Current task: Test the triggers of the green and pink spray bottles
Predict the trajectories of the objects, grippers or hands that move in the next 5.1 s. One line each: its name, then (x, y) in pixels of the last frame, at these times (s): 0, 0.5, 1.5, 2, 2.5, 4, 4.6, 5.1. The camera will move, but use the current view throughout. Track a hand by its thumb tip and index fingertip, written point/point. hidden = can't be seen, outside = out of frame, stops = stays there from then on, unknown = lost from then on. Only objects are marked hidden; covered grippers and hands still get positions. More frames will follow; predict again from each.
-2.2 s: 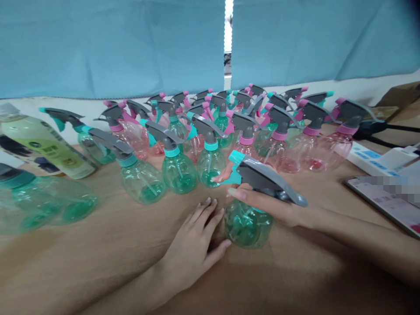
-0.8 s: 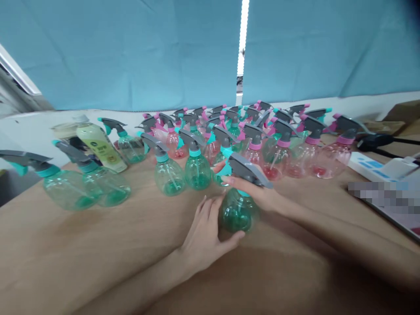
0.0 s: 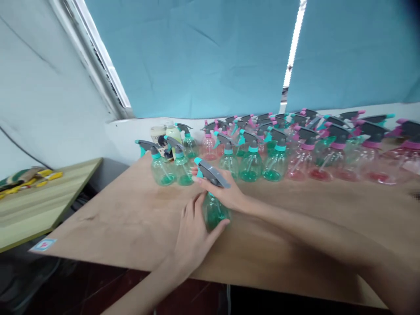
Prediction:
green spray bottle with grey trigger head: (215, 199) (204, 180) (204, 165) (202, 162) stops
green spray bottle with grey trigger head: (229, 162) (229, 162) (228, 165) (246, 189) (273, 194) (310, 176) stops
left hand: (222, 217)/(207, 192) (210, 190)/(194, 172) (211, 177)/(198, 158) (255, 210)/(236, 184) (292, 217)/(273, 185) (295, 206)/(289, 191) stops
right hand: (194, 181)/(193, 174) (205, 171)/(206, 154) (219, 144)/(220, 137) (240, 160)/(241, 157) (323, 200)/(292, 160) (305, 156)/(297, 149) (308, 158)/(294, 150) (307, 156)/(297, 148)

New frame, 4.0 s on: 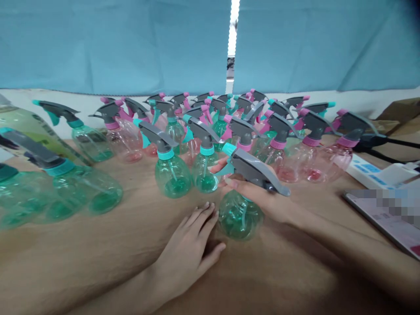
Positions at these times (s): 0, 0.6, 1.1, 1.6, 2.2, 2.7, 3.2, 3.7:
right hand: (227, 184)/(216, 172) (231, 186)/(211, 173) (227, 185)/(214, 172) (228, 185)/(234, 188) (228, 181)/(223, 172) (229, 183)/(223, 177) (229, 182)/(222, 172) (229, 182)/(228, 192)

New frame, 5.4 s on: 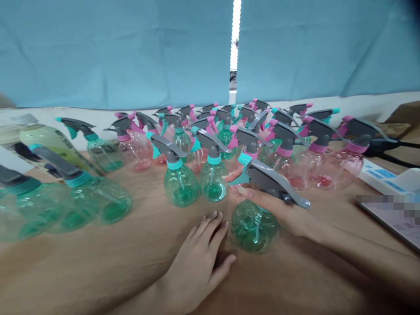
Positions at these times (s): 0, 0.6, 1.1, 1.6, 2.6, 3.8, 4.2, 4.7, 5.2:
right hand: (240, 191)/(233, 192) (239, 191)/(231, 180) (240, 191)/(233, 182) (238, 191)/(232, 181) (240, 184)/(259, 198) (240, 188)/(234, 179) (240, 189)/(236, 179) (239, 192)/(234, 176) (241, 190)/(230, 175)

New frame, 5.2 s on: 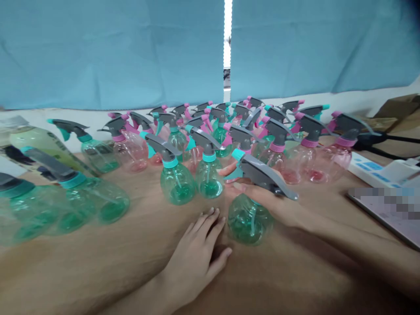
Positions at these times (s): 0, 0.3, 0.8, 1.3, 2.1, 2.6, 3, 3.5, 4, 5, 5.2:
right hand: (234, 186)/(223, 171) (232, 184)/(226, 182) (238, 182)/(244, 192) (234, 187)/(229, 182) (233, 188)/(226, 177) (234, 188)/(226, 176) (234, 187)/(226, 176) (235, 185)/(229, 177) (238, 181)/(248, 193) (241, 209)/(244, 188) (252, 226)/(254, 196)

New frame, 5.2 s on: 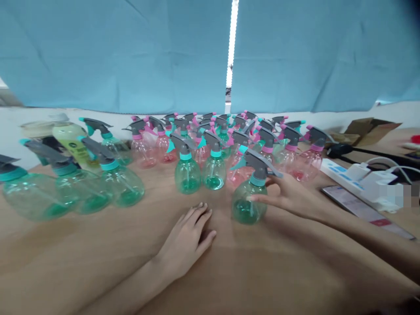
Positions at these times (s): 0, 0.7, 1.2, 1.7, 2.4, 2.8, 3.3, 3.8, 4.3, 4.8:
green spray bottle with grey trigger head: (251, 192) (157, 194) (159, 181) (159, 176) (156, 171) stops
green spray bottle with grey trigger head: (187, 169) (187, 169) (187, 169) (187, 169) (185, 172) (187, 177) (221, 202) (256, 197) (255, 193) (258, 184)
left hand: (213, 232)/(212, 212) (133, 254)/(144, 241) (144, 254)/(156, 241) (158, 244)/(168, 232) (171, 227)/(178, 219) (168, 222)/(172, 214) (218, 225)/(208, 199) (253, 222)/(242, 191) (247, 224)/(240, 190) (235, 223)/(237, 198)
right hand: (250, 197)/(251, 181) (130, 203)/(144, 172) (135, 185)/(158, 167) (143, 185)/(158, 158) (179, 171)/(191, 161) (179, 178)/(189, 166) (220, 209)/(225, 193) (252, 179)/(241, 164) (245, 173)/(234, 168) (247, 169)/(245, 169)

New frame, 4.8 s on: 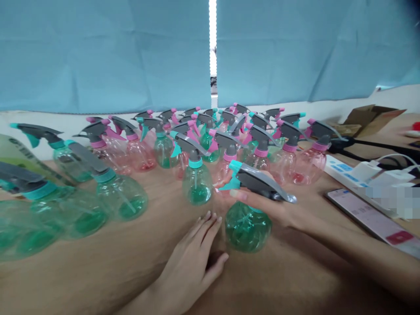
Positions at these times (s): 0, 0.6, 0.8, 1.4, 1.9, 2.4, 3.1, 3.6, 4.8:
right hand: (232, 196)/(230, 194) (232, 193)/(250, 197) (232, 193)/(234, 196) (232, 194)/(221, 185) (232, 195)/(224, 189) (232, 195)/(226, 193) (234, 196)/(227, 192) (235, 198)/(237, 195) (234, 193)/(226, 185)

